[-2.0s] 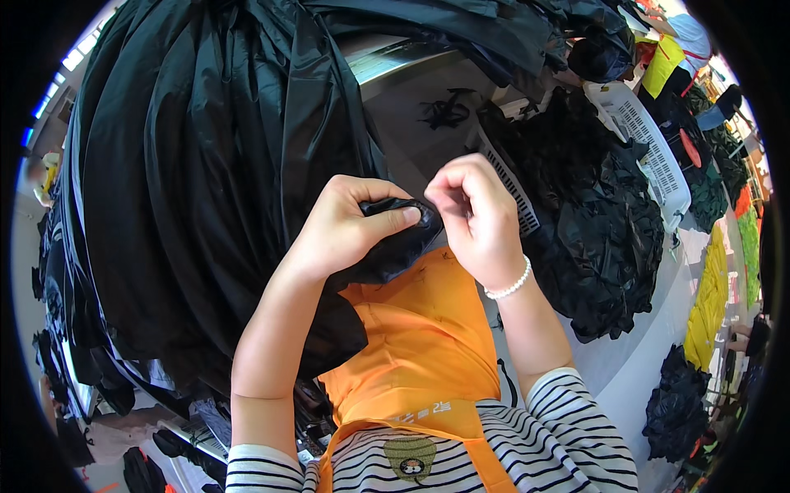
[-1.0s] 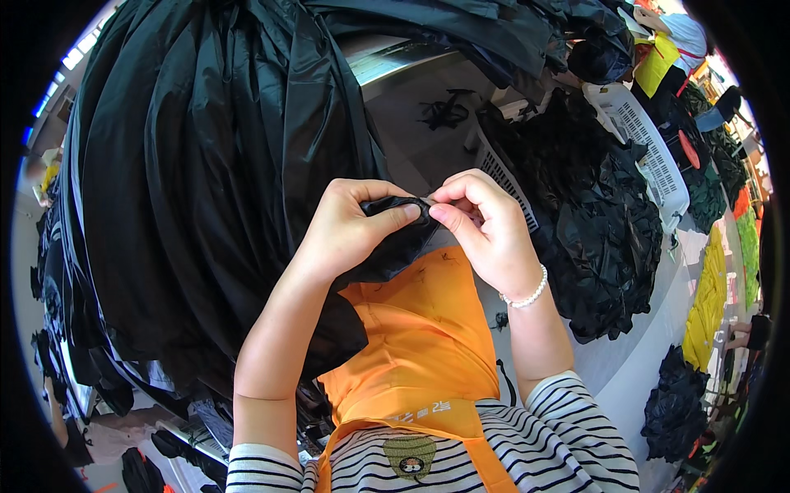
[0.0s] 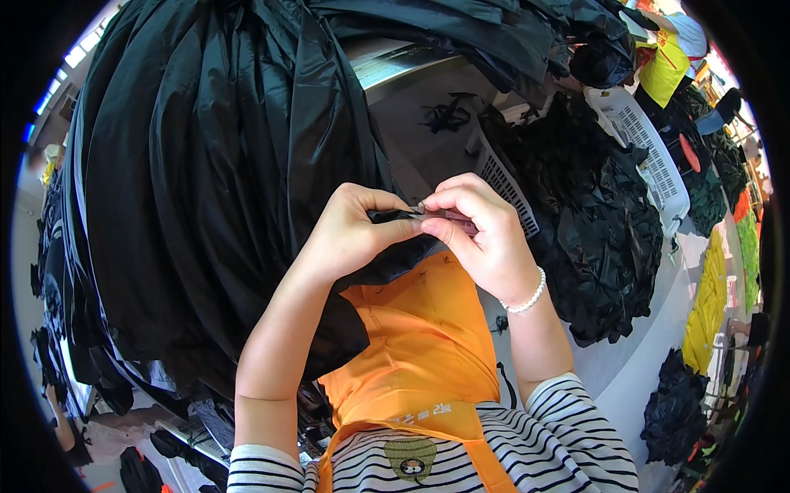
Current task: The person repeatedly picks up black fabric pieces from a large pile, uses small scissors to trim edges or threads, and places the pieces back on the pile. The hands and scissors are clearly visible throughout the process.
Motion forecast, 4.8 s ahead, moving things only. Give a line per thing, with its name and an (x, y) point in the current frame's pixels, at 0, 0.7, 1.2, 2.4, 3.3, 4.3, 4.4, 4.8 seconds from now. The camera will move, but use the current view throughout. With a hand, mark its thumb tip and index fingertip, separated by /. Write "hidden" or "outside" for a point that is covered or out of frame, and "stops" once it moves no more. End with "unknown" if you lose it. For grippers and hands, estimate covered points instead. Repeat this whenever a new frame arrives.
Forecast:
small thread scissors: (444, 218) (474, 210) hidden (300, 189) (463, 68) (421, 73) (421, 65) (333, 133)
black fabric piece: (364, 216) (363, 217) (340, 211) (259, 263) (259, 263) (259, 263) (259, 263) hidden
black fabric piece: hidden hidden hidden (326, 90) (358, 79) (334, 79) (328, 75) (296, 92)
left hand: (422, 228)/(415, 225) (415, 229)/(414, 224) (395, 250)/(429, 160) (244, 132)/(306, 148) (342, 153)/(306, 57) (303, 78)/(320, 90) (272, 84)/(278, 101) (313, 51)/(300, 29)
right hand: (426, 228)/(434, 210) (440, 206)/(439, 191) (381, 291)/(361, 280) (293, 180)/(294, 170) (432, 60)/(419, 52) (381, 84)/(393, 67) (394, 90)/(408, 50) (324, 142)/(298, 101)

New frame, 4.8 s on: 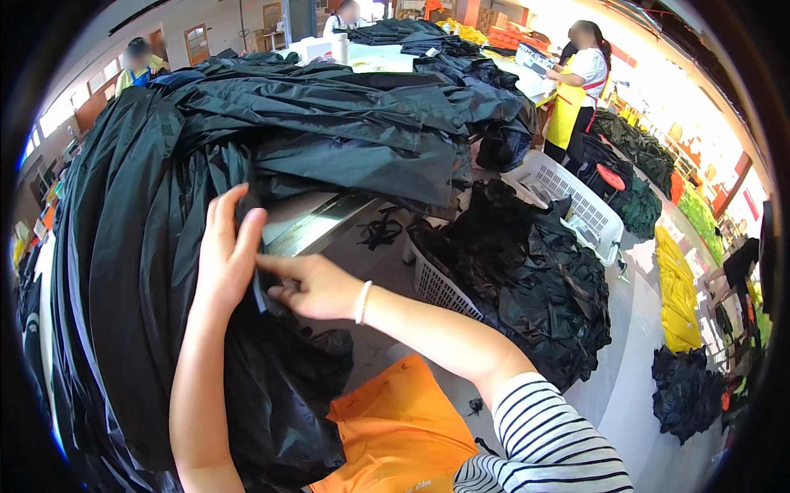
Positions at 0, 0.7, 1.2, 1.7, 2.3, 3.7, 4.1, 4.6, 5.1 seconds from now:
small thread scissors: (286, 285) hidden hidden (481, 165) hidden (373, 291) (387, 298) (395, 274) (377, 303)
black fabric piece: (253, 253) (246, 301) hidden hidden hidden hidden hidden hidden hidden
black fabric piece: (358, 166) (322, 164) (278, 306) (272, 347) hidden hidden hidden hidden hidden
black fabric piece: hidden hidden (326, 165) (370, 157) (299, 253) (299, 263) (305, 272) (306, 279) (312, 280)
left hand: (263, 219)/(249, 194) (270, 282)/(237, 284) (260, 307)/(275, 270) (269, 309)/(240, 299) (257, 263)/(252, 267) (328, 303)/(333, 260) (343, 315)/(342, 286) (339, 304)/(334, 304) (346, 312)/(339, 304)
right hand: (281, 292)/(255, 259) (336, 144)/(332, 148) (365, 174)/(356, 164) (456, 151)/(457, 147) (349, 324)/(336, 288) (350, 297)/(350, 285) (362, 299)/(366, 296) (365, 281)/(379, 254) (365, 315)/(373, 298)

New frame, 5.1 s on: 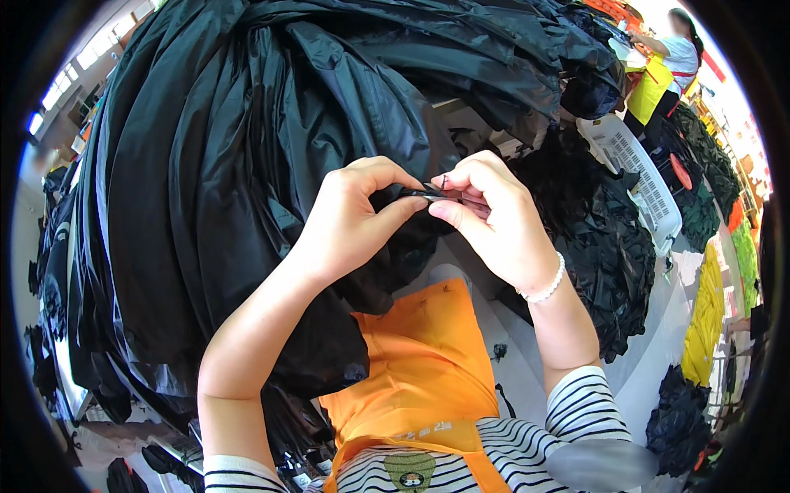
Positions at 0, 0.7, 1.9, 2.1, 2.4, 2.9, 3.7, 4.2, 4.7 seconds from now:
small thread scissors: (452, 197) (448, 202) (507, 72) (512, 61) (495, 62) (305, 232) (429, 130) (411, 107) (432, 131)
black fabric piece: (383, 160) (376, 166) (280, 191) (281, 175) (285, 172) hidden hidden hidden hidden
black fabric piece: hidden hidden (423, 69) (421, 70) (423, 73) (333, 139) (341, 128) (326, 144) (349, 127)
left hand: (414, 202)/(408, 191) (409, 207)/(405, 197) (305, 224)/(293, 226) (306, 228)/(297, 230) (328, 228)/(326, 222) (312, 137)/(311, 108) (332, 167)/(327, 105) (351, 116)/(334, 97) (364, 78)/(364, 88)
right hand: (436, 208)/(448, 191) (429, 210)/(440, 197) (454, 126)/(444, 128) (490, 59)/(480, 58) (481, 59)/(468, 46) (317, 219)/(287, 202) (404, 127)/(406, 126) (379, 104)/(376, 119) (403, 121)/(403, 122)

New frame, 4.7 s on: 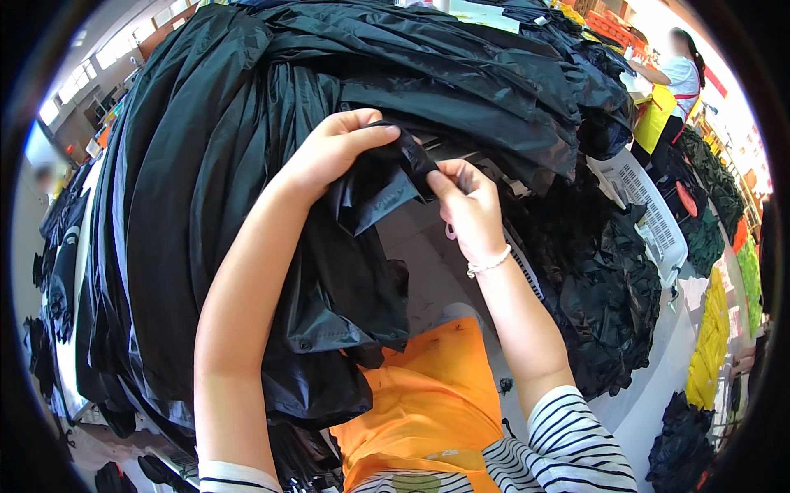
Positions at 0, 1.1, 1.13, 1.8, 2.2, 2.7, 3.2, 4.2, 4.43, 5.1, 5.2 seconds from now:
small thread scissors: (457, 185) hidden hidden hidden (424, 174) (461, 180) (452, 179) (440, 191) (433, 205) (580, 172) (592, 178)
black fabric piece: (377, 179) (379, 206) (379, 206) (387, 202) (385, 203) (388, 199) (391, 209) (388, 208) (379, 198) (321, 193) (325, 197)
left hand: (395, 130)/(394, 140) (407, 175)/(408, 174) (406, 173)/(406, 173) (402, 152)/(398, 159) (405, 153)/(399, 159) (405, 157)/(398, 161) (413, 182)/(415, 177) (405, 169)/(402, 169) (390, 143)/(397, 150) (351, 229)/(350, 218) (359, 231)/(363, 216)
right hand: (429, 174)/(429, 174) (418, 161)/(423, 155) (418, 161)/(424, 154) (447, 175)/(450, 167) (413, 179)/(428, 172) (433, 186)/(429, 172) (429, 176)/(436, 173) (428, 194)/(436, 180) (410, 209)/(414, 178) (561, 158)/(560, 167) (569, 159)/(572, 172)

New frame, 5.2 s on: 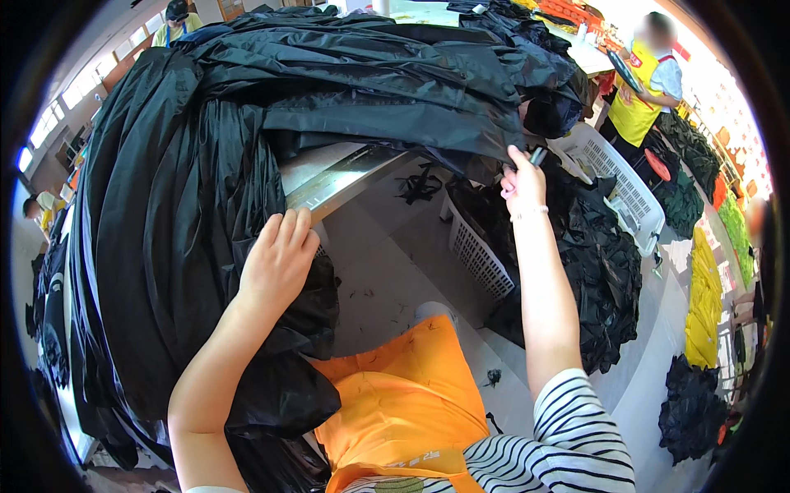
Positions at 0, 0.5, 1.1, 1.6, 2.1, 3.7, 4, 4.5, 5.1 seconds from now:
small thread scissors: (536, 159) (392, 325) (410, 265) (381, 284) (384, 255) (372, 265) (403, 256) (403, 254) (418, 319)
black fabric piece: (407, 126) (386, 218) (366, 232) (329, 238) (337, 244) (338, 246) (339, 247) (342, 249) (353, 258)
left hand: (301, 249)/(302, 234) (382, 300)/(368, 245) (336, 295)/(337, 279) (324, 264)/(334, 263) (348, 283)/(344, 266) (345, 275)/(343, 273) (343, 280)/(345, 271) (344, 282)/(342, 274) (343, 313)/(342, 310)
right hand: (509, 144)/(514, 156) (367, 314)/(373, 313) (385, 255)/(388, 256) (368, 271)/(345, 255) (351, 253)/(357, 248) (367, 272)/(376, 260) (371, 274)/(373, 246) (370, 251)/(375, 254) (387, 299)/(384, 296)

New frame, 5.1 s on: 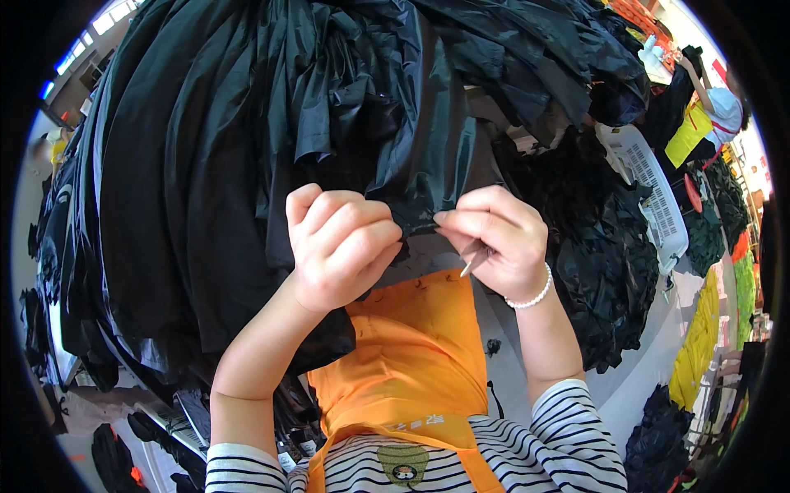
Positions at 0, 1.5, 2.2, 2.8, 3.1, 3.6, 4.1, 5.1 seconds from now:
small thread scissors: (476, 256) (514, 64) (454, 143) (451, 80) (431, 112) (426, 80) (395, 105) (416, 94)
black fabric piece: (426, 166) (319, 189) (328, 226) stops
black fabric piece: hidden (430, 50) (395, 88) (385, 85) (376, 86) (382, 81) (373, 82) (377, 94)
left hand: (390, 233)/(396, 226) (381, 139)/(365, 108) (371, 142)/(364, 119) (349, 95)/(375, 86) (350, 100)/(378, 88) (361, 87)/(369, 92) (364, 87)/(375, 91) (372, 90)/(369, 91)
right hand: (444, 227)/(446, 220) (480, 59)/(490, 63) (430, 133)/(422, 110) (412, 85)/(414, 86) (401, 96)/(397, 84) (405, 90)/(426, 62) (383, 96)/(374, 79) (406, 102)/(415, 92)

